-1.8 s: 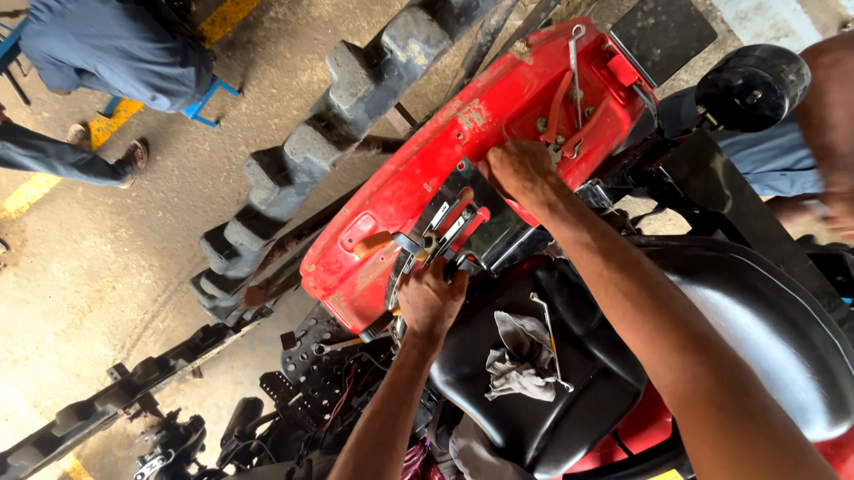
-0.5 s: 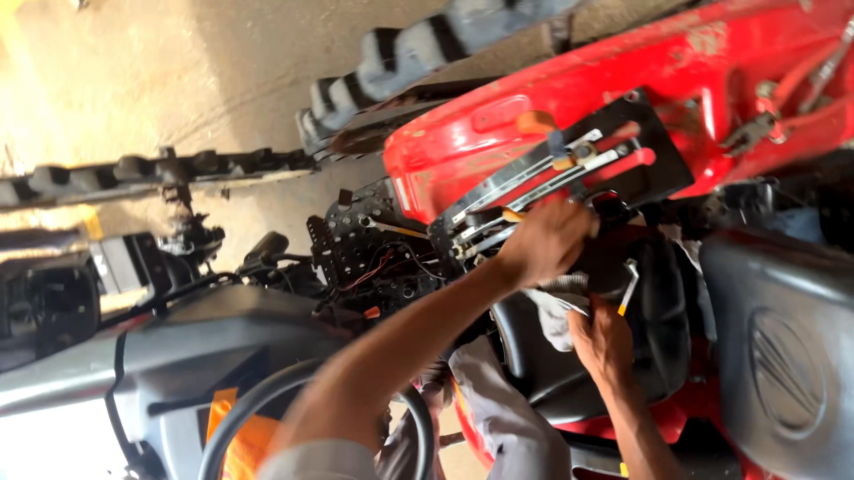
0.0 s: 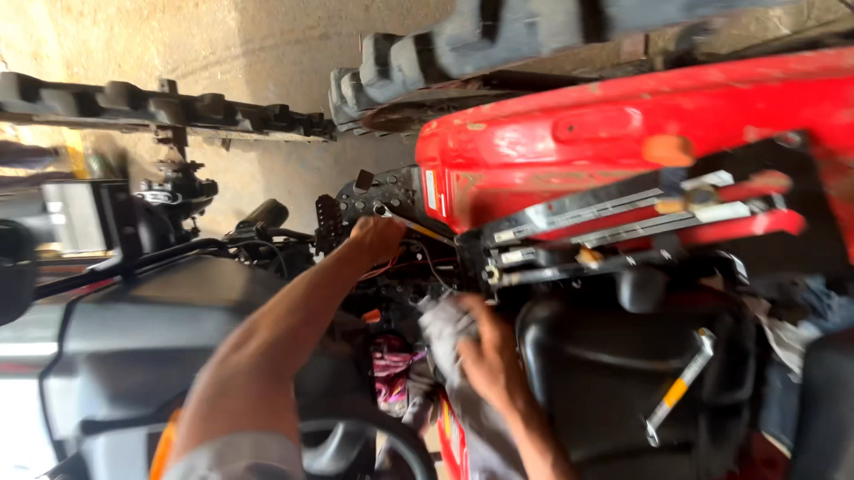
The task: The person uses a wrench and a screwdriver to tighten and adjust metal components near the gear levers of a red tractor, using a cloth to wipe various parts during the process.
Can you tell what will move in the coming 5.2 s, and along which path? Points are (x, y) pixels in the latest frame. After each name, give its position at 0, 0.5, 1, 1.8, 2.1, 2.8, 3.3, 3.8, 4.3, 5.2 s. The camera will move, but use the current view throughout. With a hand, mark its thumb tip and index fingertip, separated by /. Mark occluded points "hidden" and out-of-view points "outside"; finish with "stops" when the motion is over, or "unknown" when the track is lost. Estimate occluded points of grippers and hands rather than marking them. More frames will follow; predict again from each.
grey cloth rag: (447, 333) (420, 299) (429, 286) (424, 261) (426, 261) (430, 298) (426, 308) (412, 280) stops
left hand: (398, 246)/(398, 237) (402, 198)/(401, 192) (408, 192)/(405, 180) (410, 197)/(406, 194) (403, 197)/(403, 190) (433, 177)/(434, 170) (445, 180)/(448, 181) (451, 178)/(453, 175) (452, 180)/(454, 171) (452, 180)/(447, 177)
right hand: (465, 333)/(458, 300) (442, 317)/(424, 285) (452, 303)/(436, 280) (436, 272)/(414, 249) (433, 264)/(416, 250) (436, 290)/(432, 283) (409, 280)/(408, 279) (397, 257)/(393, 253) stops

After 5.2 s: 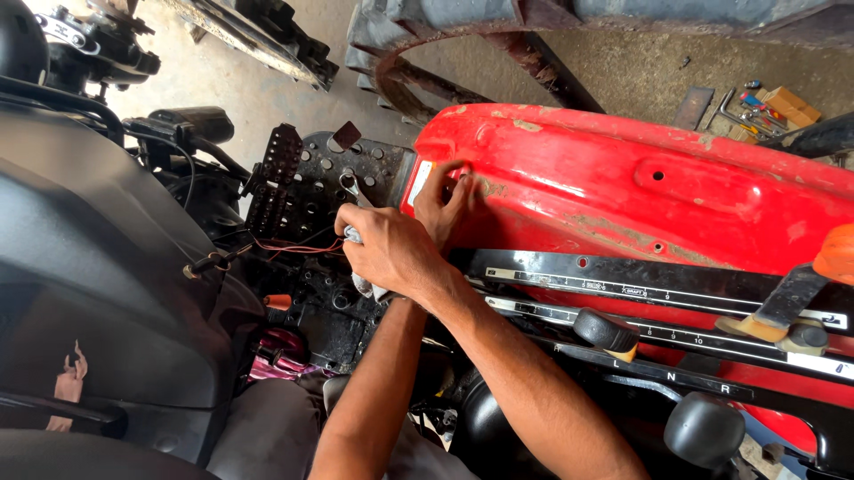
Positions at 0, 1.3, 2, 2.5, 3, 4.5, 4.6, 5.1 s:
grey cloth rag: (360, 273) (359, 271) (356, 277) (386, 376) hidden (445, 326) (442, 319) (442, 301)
left hand: (467, 176)/(460, 171) (474, 173)/(461, 178) (473, 174)/(460, 179) (574, 182)/(584, 188) (676, 265)/(686, 249) (685, 256)/(697, 245) (684, 256)/(702, 248) (670, 252)/(694, 245)
right hand: (348, 242)/(344, 227) (351, 241)/(344, 229) (349, 249)/(341, 236) (367, 376)/(351, 343) (400, 304)/(390, 294) (427, 309)/(419, 283) (427, 304)/(419, 279) (428, 298)/(423, 268)

